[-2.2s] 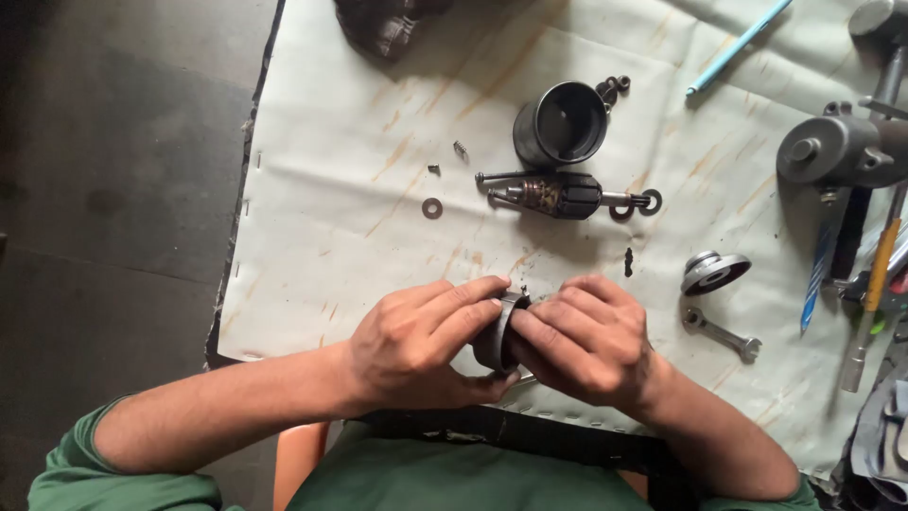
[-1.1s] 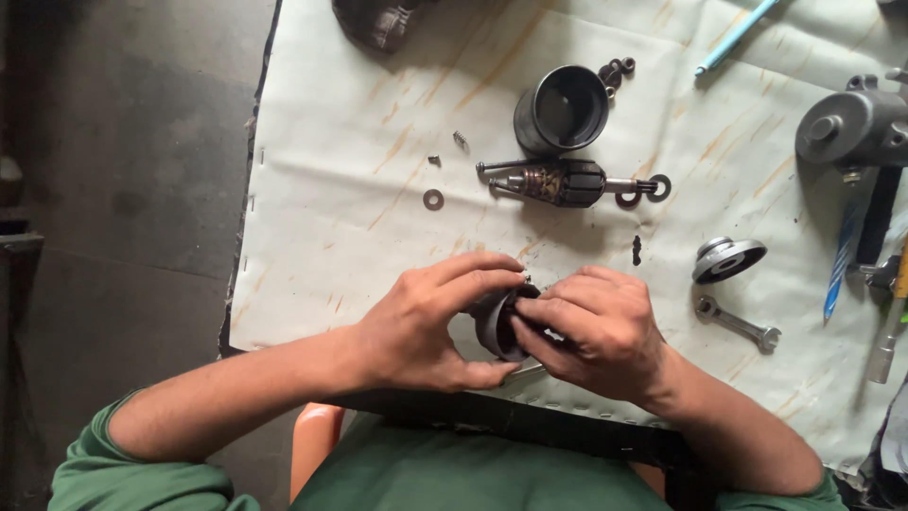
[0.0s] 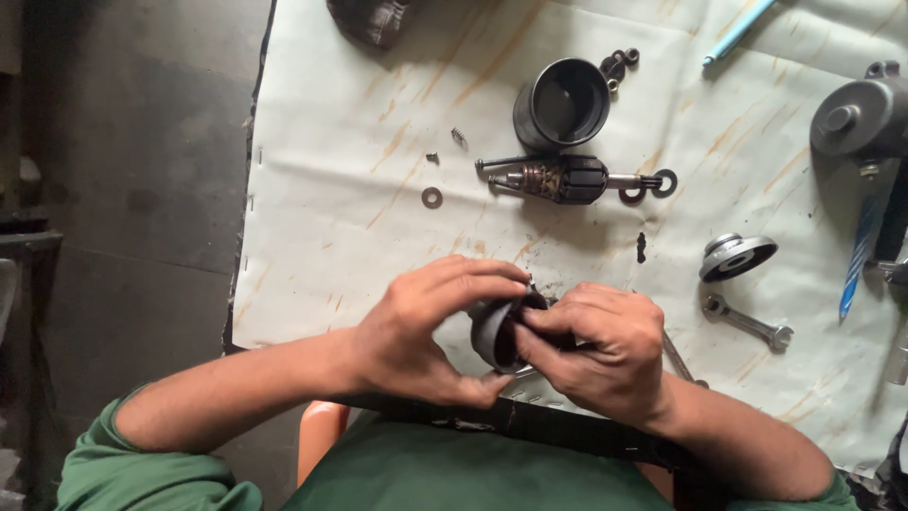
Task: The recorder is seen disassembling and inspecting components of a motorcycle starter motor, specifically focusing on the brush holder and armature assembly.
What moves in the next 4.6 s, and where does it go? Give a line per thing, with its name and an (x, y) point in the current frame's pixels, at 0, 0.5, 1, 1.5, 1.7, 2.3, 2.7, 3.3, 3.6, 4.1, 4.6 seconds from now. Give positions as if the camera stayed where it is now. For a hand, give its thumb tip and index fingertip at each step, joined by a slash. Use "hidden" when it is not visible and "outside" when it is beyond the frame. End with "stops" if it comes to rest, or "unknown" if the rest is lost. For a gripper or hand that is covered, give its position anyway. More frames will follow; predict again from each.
gray metal motor end cap: (502, 331) (504, 333) (499, 348) (493, 322) (493, 313) (493, 313) (498, 328) (498, 330) (499, 332) (499, 339) (504, 350)
threaded terminal bolt: (532, 285) (512, 312) (520, 321) (527, 331) (532, 309) (559, 281) (532, 292) (509, 323) (508, 324) (518, 281) (523, 292)
small black plastic insulator: hidden hidden hidden hidden (552, 322) (579, 298) (542, 313) hidden hidden hidden hidden
left hand: (500, 374)/(518, 291) (492, 357)/(495, 300) (488, 382)/(505, 307) (486, 377)/(499, 265) (491, 368)/(499, 255) (489, 371)/(497, 259) (495, 383)/(504, 269) (498, 383)/(504, 266) (498, 383)/(507, 283) (498, 386)/(509, 295) (493, 383)/(515, 306)
right hand: (519, 328)/(529, 318) (533, 351)/(524, 335) (519, 356)/(531, 334) (549, 362)/(548, 335) (569, 333)/(558, 296) (596, 307)/(580, 286) (538, 321)/(546, 297) (518, 341)/(518, 321) (513, 341)/(519, 318) (517, 314)/(549, 294) (516, 324)/(535, 298)

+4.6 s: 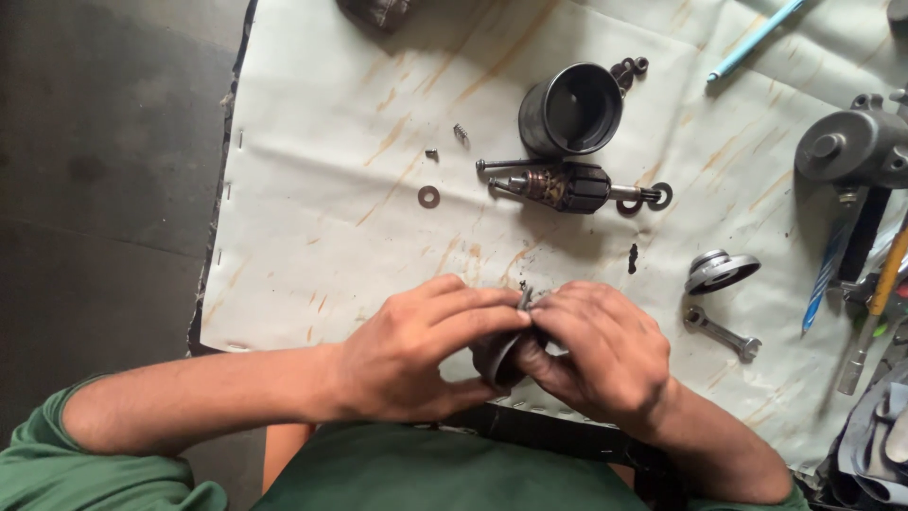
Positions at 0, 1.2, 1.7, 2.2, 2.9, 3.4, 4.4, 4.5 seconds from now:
gray metal motor end cap: (501, 355) (494, 323) (496, 342) (472, 352) (441, 365) stops
threaded terminal bolt: (526, 298) (516, 315) (533, 321) (514, 325) (473, 380) (482, 381) (494, 382) (487, 372)
small black plastic insulator: hidden (513, 334) (532, 344) (520, 345) (500, 382) (500, 375) hidden hidden
left hand: (487, 388)/(521, 313) (493, 370)/(496, 267) (491, 385)/(506, 294) (476, 396)/(498, 301) (466, 402)/(472, 373) (465, 391)/(469, 366) (446, 345)/(448, 328) (440, 353)/(440, 334)
right hand: (516, 329)/(540, 305) (520, 340)/(532, 325) (531, 339)/(555, 335) (531, 329)/(542, 334) (509, 403)/(504, 363) (498, 388)/(502, 355) (531, 400)/(520, 384) (530, 409)/(504, 388)

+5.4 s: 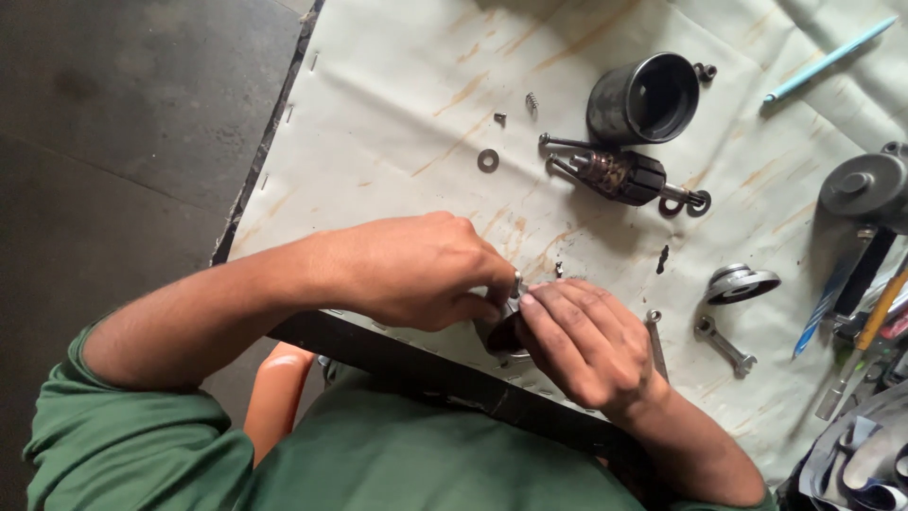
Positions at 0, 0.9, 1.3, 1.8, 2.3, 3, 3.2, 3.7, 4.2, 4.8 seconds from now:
gray metal motor end cap: (505, 324) (497, 334) (495, 334) (505, 366) (560, 368) (552, 367) (546, 376) (556, 388) (546, 384) (547, 376)
threaded terminal bolt: (518, 284) (519, 304) (529, 316) (542, 333) (600, 335) (588, 336) (583, 345) (590, 349) (581, 345) (591, 355)
left hand: (481, 322)/(492, 302) (504, 303)/(546, 281) (503, 310)/(525, 299) (523, 363)/(538, 329) (516, 403)/(590, 324) (513, 391)/(572, 344) (499, 397)/(563, 351) (520, 394)/(544, 359) (520, 391)/(543, 356) (509, 431)/(597, 322)
right hand: (523, 309)/(530, 291) (526, 338)/(521, 317) (533, 340)/(520, 314) (536, 362)/(545, 348) (585, 363)/(612, 352) (598, 398)/(597, 365) (579, 384)/(591, 373) (578, 389)/(598, 379) (578, 392)/(586, 386) (585, 394)/(597, 387)

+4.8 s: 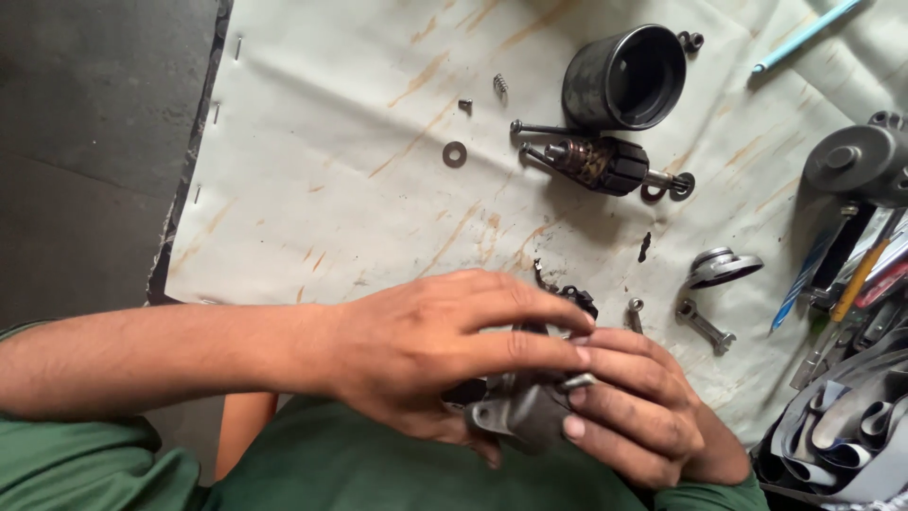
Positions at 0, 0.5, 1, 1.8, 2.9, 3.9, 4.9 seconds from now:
gray metal motor end cap: (529, 412) (542, 420) (537, 413) (536, 406) (512, 331) (504, 326) (537, 320)
threaded terminal bolt: (576, 382) (579, 381) (581, 373) (585, 376) (541, 307) (538, 313) (553, 331)
left hand: (489, 467)/(584, 358) (489, 447)/(556, 388) (514, 445)/(542, 372) (521, 444)/(551, 361) (510, 359)/(519, 290) (499, 308)/(500, 297) (523, 321)/(539, 314)
right hand: (569, 415)/(582, 413) (572, 413)/(601, 413) (562, 409)/(585, 424) (559, 412)/(589, 421) (583, 346)/(592, 355) (537, 346)/(550, 354) (561, 370)/(568, 366)

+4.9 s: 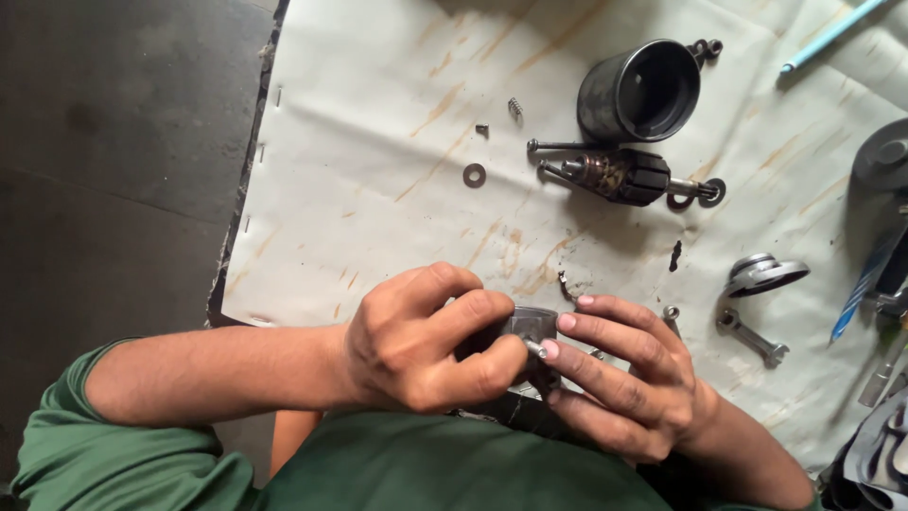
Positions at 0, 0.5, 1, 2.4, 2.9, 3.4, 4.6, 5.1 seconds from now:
gray metal motor end cap: (522, 338) (518, 337) (511, 337) (550, 323) (514, 301) (473, 277) (532, 303) (534, 307)
threaded terminal bolt: (538, 349) (539, 348) (544, 338) hidden (577, 296) (555, 254) (586, 278) (583, 272)
small black plastic insulator: hidden hidden hidden hidden hidden (584, 336) hidden (588, 318)
left hand: (503, 340)/(511, 333) (508, 342)/(518, 340) (507, 350)/(527, 338) (523, 281)/(585, 269) (514, 236)/(558, 268) (458, 208)/(517, 191) (540, 261)/(544, 241) (551, 321)/(546, 258)
right hand: (555, 389)/(558, 385) (545, 380)/(558, 387) (543, 379)/(550, 379) (559, 381)/(536, 357) (618, 349)/(621, 332) (591, 339)/(594, 335) (590, 367)/(604, 359) (599, 329)/(614, 304)

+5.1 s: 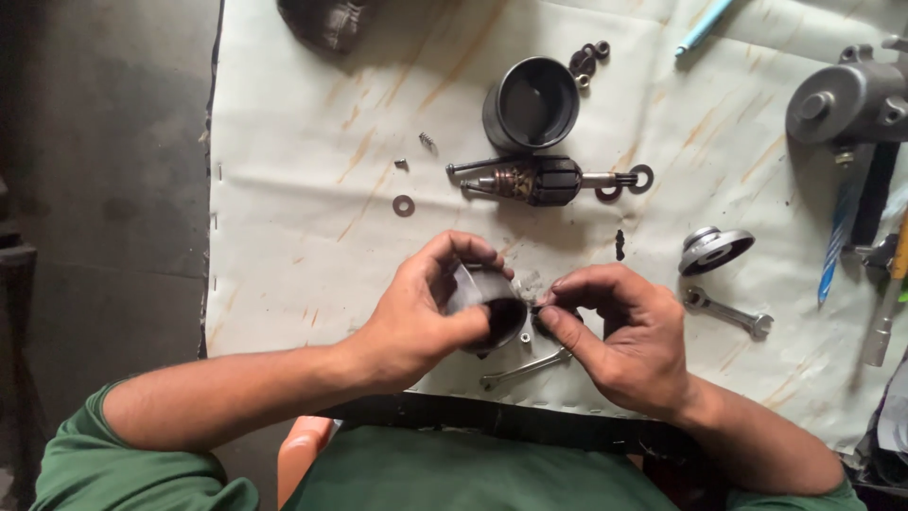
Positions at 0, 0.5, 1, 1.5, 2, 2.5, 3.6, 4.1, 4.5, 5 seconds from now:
gray metal motor end cap: (484, 305) (494, 298) (502, 305) (498, 310) (495, 309) (485, 312) (504, 314) (507, 314) stops
threaded terminal bolt: (523, 265) (524, 260) (527, 272) (524, 269) (521, 269) (514, 293) (522, 271) stops
left hand: (497, 315)/(493, 259) (492, 307)/(490, 263) (494, 321)/(502, 261) (499, 308)/(500, 270) (495, 312)/(498, 267) (516, 326)/(506, 306) (502, 329)/(511, 311) (496, 312)/(512, 306) (494, 318)/(504, 311) (517, 317)/(493, 292)
right hand: (549, 317)/(558, 291) (518, 315)/(543, 328) (521, 331)/(510, 323) (524, 333)/(516, 324) (519, 329)/(519, 318) (550, 310)/(576, 313) (536, 302)/(538, 273) (535, 301)/(538, 271) (537, 298)/(542, 266) (538, 296)/(541, 264)

